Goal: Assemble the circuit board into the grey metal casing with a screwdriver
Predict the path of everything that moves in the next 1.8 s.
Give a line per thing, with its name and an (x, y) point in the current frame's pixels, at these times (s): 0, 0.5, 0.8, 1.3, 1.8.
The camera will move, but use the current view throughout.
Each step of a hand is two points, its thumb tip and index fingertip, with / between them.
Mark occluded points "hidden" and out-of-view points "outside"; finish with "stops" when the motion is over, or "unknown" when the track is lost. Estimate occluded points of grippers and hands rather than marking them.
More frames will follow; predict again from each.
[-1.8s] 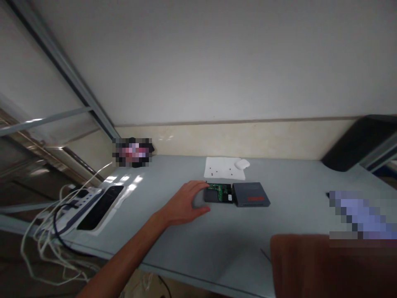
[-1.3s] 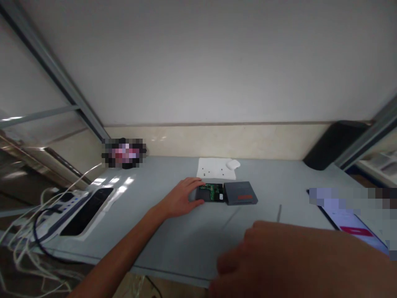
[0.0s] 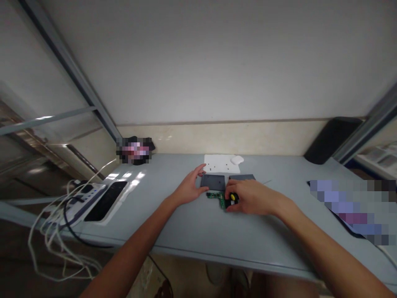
black and yellow screwdriver: (234, 197) (246, 176) (243, 176) stops
grey casing lid with red lettering: (243, 178) (240, 186) (236, 184) (234, 182) (235, 179)
left hand: (207, 189)/(205, 165) (207, 188)/(208, 172) (206, 186)/(208, 178) stops
right hand: (229, 210)/(227, 202) (242, 187)/(236, 177) (236, 184)/(232, 176) (234, 177)/(231, 176) (236, 173)/(234, 175)

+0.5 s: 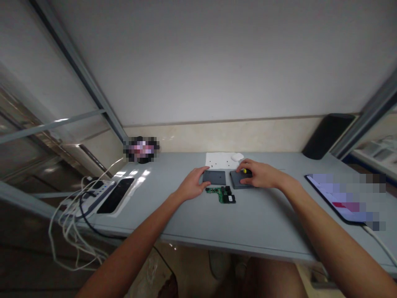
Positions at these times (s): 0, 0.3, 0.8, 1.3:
right hand: (242, 181)/(236, 173) (237, 179)/(233, 172) (234, 173)/(232, 172) (236, 169)/(235, 171)

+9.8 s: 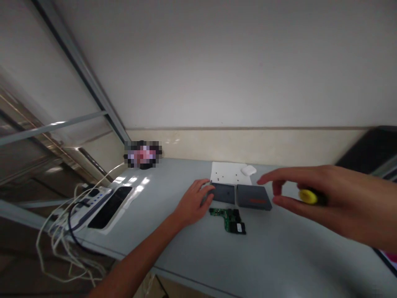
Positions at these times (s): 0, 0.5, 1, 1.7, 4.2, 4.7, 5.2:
black and yellow screwdriver: (313, 197) (261, 192) (260, 192) (257, 192) hidden hidden (265, 195)
left hand: (211, 196)/(216, 190) (223, 218)/(220, 209) (227, 217)/(223, 210) (228, 212)/(225, 209) (217, 197)/(219, 200) (217, 197)/(219, 201) (214, 195)/(218, 197)
right hand: (268, 200)/(260, 189) (251, 195)/(249, 191) (252, 194)/(250, 195) (250, 190)/(248, 193) unknown

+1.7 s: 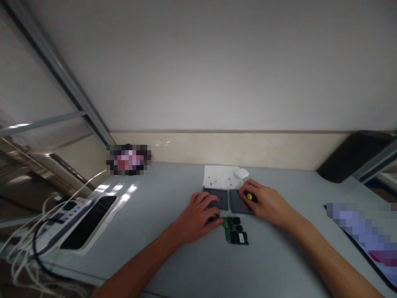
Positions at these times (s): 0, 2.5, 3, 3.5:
black and yellow screwdriver: (251, 197) hidden hidden (259, 200)
left hand: (222, 220)/(219, 216) (210, 205)/(213, 208) (210, 205)/(213, 208) (207, 202)/(211, 204)

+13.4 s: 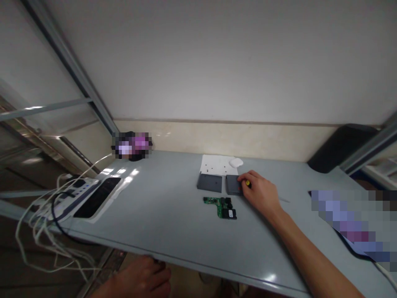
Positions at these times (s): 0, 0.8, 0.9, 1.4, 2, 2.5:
green circuit board: (223, 207) (229, 209) (230, 210) (228, 208) stops
left hand: (168, 285)/(159, 295) (224, 216)/(230, 203) (226, 216)/(232, 204) (223, 209)/(228, 204) (220, 206)/(228, 203) (217, 205)/(228, 203)

